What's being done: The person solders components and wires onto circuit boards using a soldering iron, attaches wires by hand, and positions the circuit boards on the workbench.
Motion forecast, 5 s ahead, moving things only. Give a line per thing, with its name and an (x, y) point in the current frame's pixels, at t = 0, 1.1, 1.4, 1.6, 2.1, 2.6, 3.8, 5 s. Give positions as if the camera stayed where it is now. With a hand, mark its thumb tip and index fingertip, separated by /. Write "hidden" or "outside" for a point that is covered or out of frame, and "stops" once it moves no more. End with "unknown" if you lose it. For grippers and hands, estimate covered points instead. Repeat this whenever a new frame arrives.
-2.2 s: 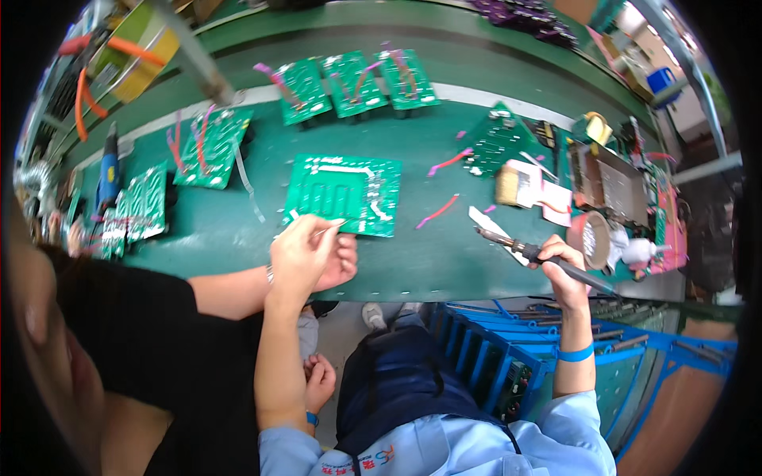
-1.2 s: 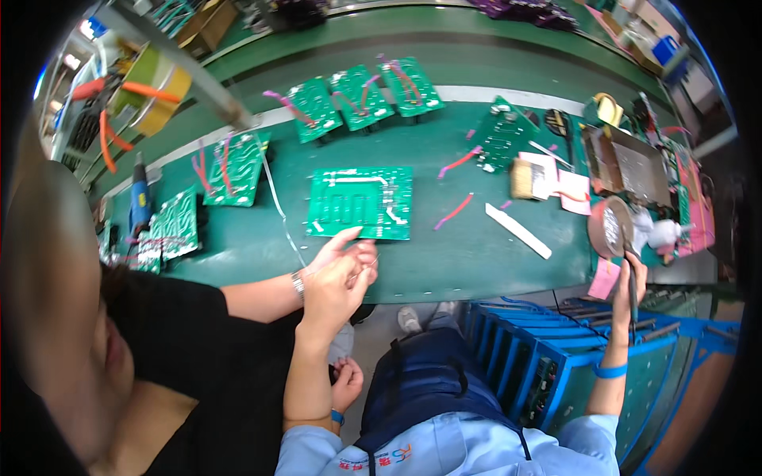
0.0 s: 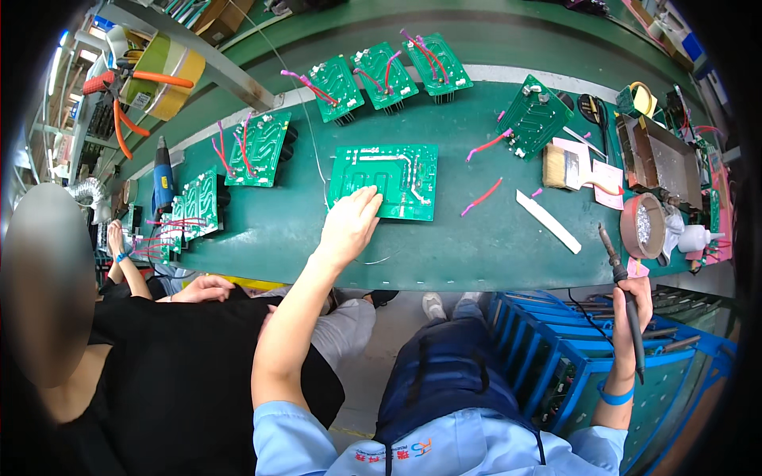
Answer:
black soldering iron: (626, 293) (624, 289) (622, 285) (623, 284) (625, 292) (614, 293) (578, 272) (580, 279)
large green circuit board with capacitors: (385, 181) (369, 169) (364, 177) (368, 190) (362, 183) (394, 183) (402, 163) (410, 161)
left hand: (373, 218)/(380, 194) (325, 166)/(335, 163) (325, 171)/(338, 168) (333, 174)/(344, 175) (332, 181)/(340, 181) (375, 178)/(380, 168) (375, 147)/(380, 142) (385, 147)/(390, 141)
right hand: (615, 292)/(621, 287) (613, 289)/(619, 282) (613, 286)/(619, 280) (616, 285)/(622, 280) (615, 287)/(620, 286) (603, 293)/(611, 281) (566, 281)/(572, 260) (564, 286)/(572, 264)

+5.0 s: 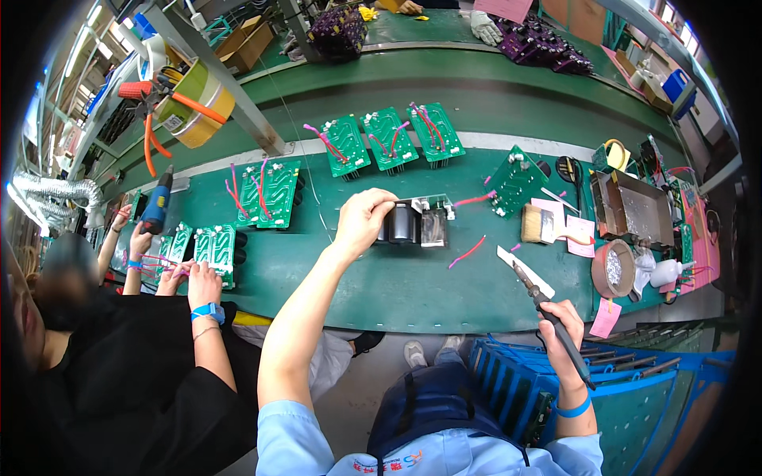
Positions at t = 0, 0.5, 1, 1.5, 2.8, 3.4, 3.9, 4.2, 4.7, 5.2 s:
black soldering iron: (551, 317) (535, 319) (513, 318) (520, 303) (486, 230) (483, 231) (490, 235) (492, 236) (492, 249) (493, 259)
large green circuit board with capacitors: (411, 220) (392, 226) (393, 236) stops
thin silver solder wire: (323, 220) (323, 220) (323, 224) (343, 304) (331, 254) stops
left hand: (388, 206)/(393, 201) (389, 255)/(393, 246) (339, 258)/(342, 246) (349, 318)/(340, 316) (414, 281)/(414, 275) unknown
right hand: (538, 323)/(544, 305) (520, 325)/(527, 307) (497, 324)/(502, 305) (501, 311)/(509, 300) (465, 237)/(464, 238) (463, 244)/(460, 242) (468, 246)/(465, 244) (470, 247)/(467, 244) (471, 261)/(465, 255) (475, 271)/(468, 264)

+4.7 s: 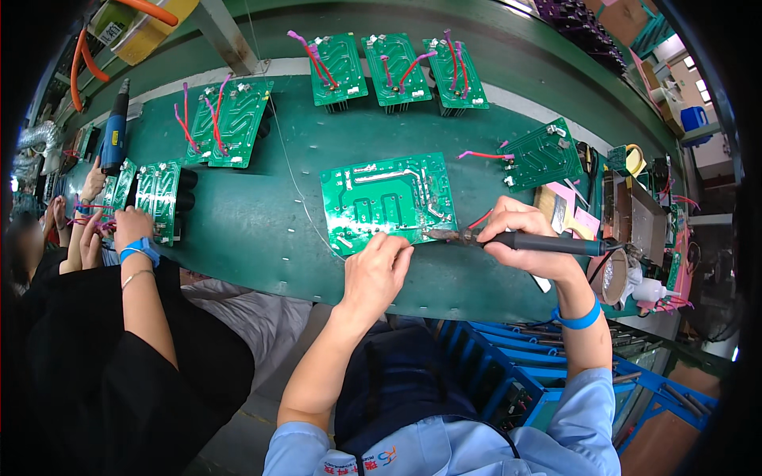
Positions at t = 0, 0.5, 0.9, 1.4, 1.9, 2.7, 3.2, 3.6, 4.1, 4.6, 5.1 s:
black soldering iron: (517, 240) (515, 253) (520, 258) (516, 269) (524, 260) (514, 243) (529, 252) (518, 275) (507, 261) (509, 245) (525, 245)
thin silver solder wire: (312, 224) (314, 223) (311, 223) (314, 235) (311, 225) (316, 214) (309, 222) (305, 222) (310, 202) stops
left hand: (405, 250)/(404, 247) (405, 254)/(403, 252) (406, 259)/(397, 261) (405, 259)/(398, 259) (406, 256)/(401, 256) (410, 251)/(406, 250) (402, 252)/(400, 250) (391, 261)/(385, 262) (403, 237)/(396, 238) (410, 236)/(403, 235) (402, 239)/(395, 239)
right hand: (488, 248)/(482, 241) (489, 261)/(484, 253) (496, 267)/(490, 256) (490, 277)/(485, 264) (499, 265)/(497, 252) (484, 250)/(479, 241) (502, 245)/(500, 241) (487, 275)/(492, 256) (481, 260)/(482, 247) (477, 250)/(472, 238) (497, 255)/(489, 246)

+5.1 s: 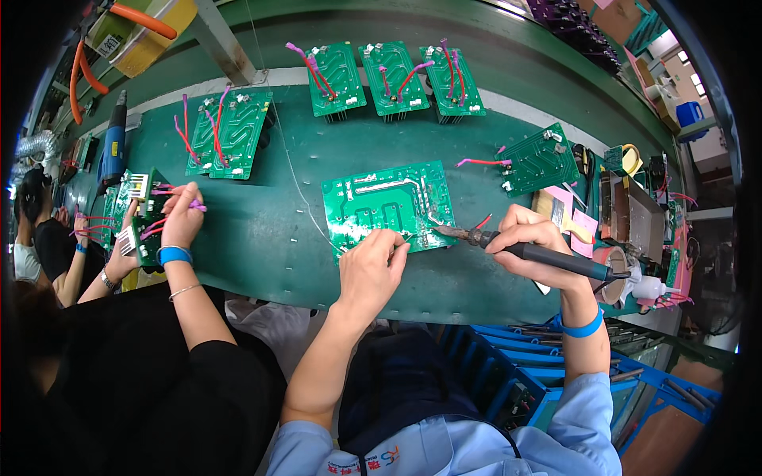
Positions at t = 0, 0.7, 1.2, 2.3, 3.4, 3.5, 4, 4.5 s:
black soldering iron: (524, 250) (527, 265) (507, 295) (472, 307) (612, 325) (617, 322) (497, 323) (480, 327)
large green circuit board with capacitors: (388, 209) (388, 209) (388, 211) (395, 235) (393, 232) (393, 231) (395, 238) (385, 249)
thin silver solder wire: (313, 218) (291, 269) (226, 246) stops
left hand: (404, 246)/(397, 247) (376, 286)/(368, 286) (317, 222)/(320, 220) (354, 271)/(342, 270) (350, 264)/(342, 263) (351, 264)/(342, 262) (360, 278)/(353, 258) (355, 302)/(341, 272)
right hand: (496, 260)/(488, 251) (498, 269)/(494, 258) (481, 288)/(488, 271) (456, 305)/(463, 299) (611, 304)/(615, 298) (614, 304)/(619, 298) (480, 318)/(488, 308) (464, 327)/(470, 319)

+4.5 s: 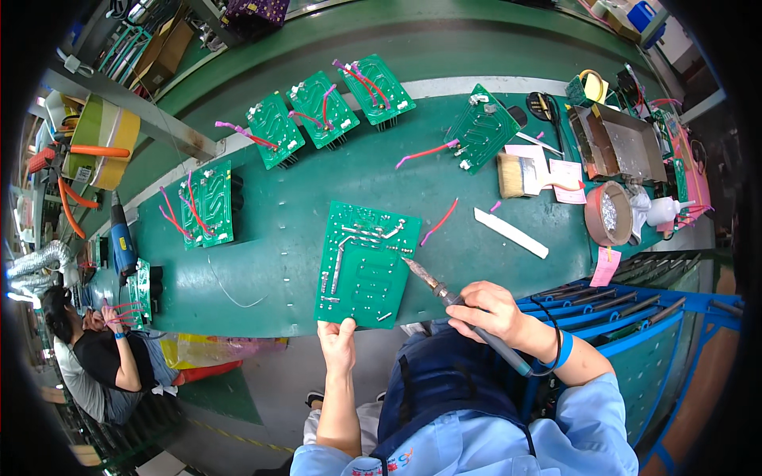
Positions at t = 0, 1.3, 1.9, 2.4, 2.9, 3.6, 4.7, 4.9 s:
black soldering iron: (467, 314) (526, 307) (577, 300) (542, 312) (540, 312) (525, 335) (629, 241) (633, 242)
large green circuit board with capacitors: (366, 264) (372, 264) (381, 260) (374, 266) (378, 265) (381, 268) (370, 273) (364, 276)
left hand: (351, 320)/(334, 296) (351, 319)/(335, 298) (337, 312)/(326, 286) (321, 333)/(302, 295) (322, 330)/(303, 292) (327, 332)/(306, 298) (314, 317)/(312, 294) (310, 315)/(308, 296)
right hand: (453, 318)/(451, 310) (513, 308)/(519, 297) (566, 295)/(570, 281) (529, 320)/(532, 304) (527, 319)/(529, 303) (507, 341)/(519, 327) (623, 226)/(625, 220) (627, 228)/(628, 222)

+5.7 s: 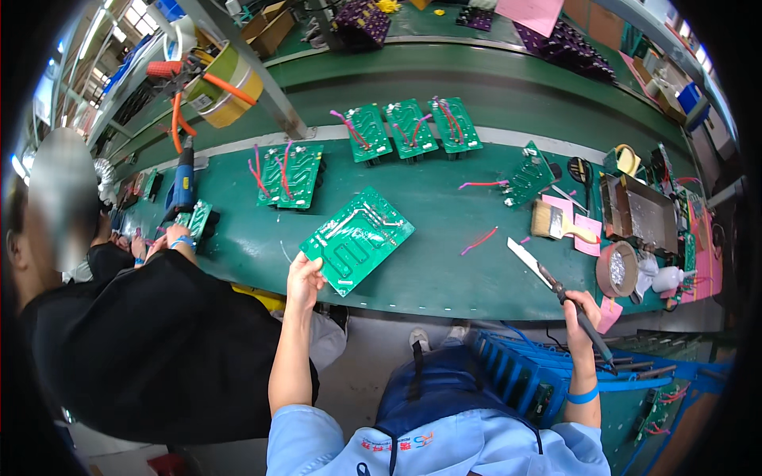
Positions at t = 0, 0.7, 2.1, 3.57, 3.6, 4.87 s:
black soldering iron: (574, 307) (560, 303) (595, 307) (540, 328) (541, 327) (603, 279)
large green circuit board with capacitors: (357, 239) (304, 261) (297, 254) stops
left hand: (319, 257)/(319, 247) (273, 283)/(273, 270) (423, 271)/(419, 271) (299, 313)/(307, 320) (321, 316)/(328, 323) (478, 258)/(474, 250)
right hand: (568, 302)/(570, 294) (553, 300)/(555, 291) (590, 304)/(590, 295) (529, 324)/(531, 312) (533, 323)/(536, 312) (594, 279)/(597, 268)

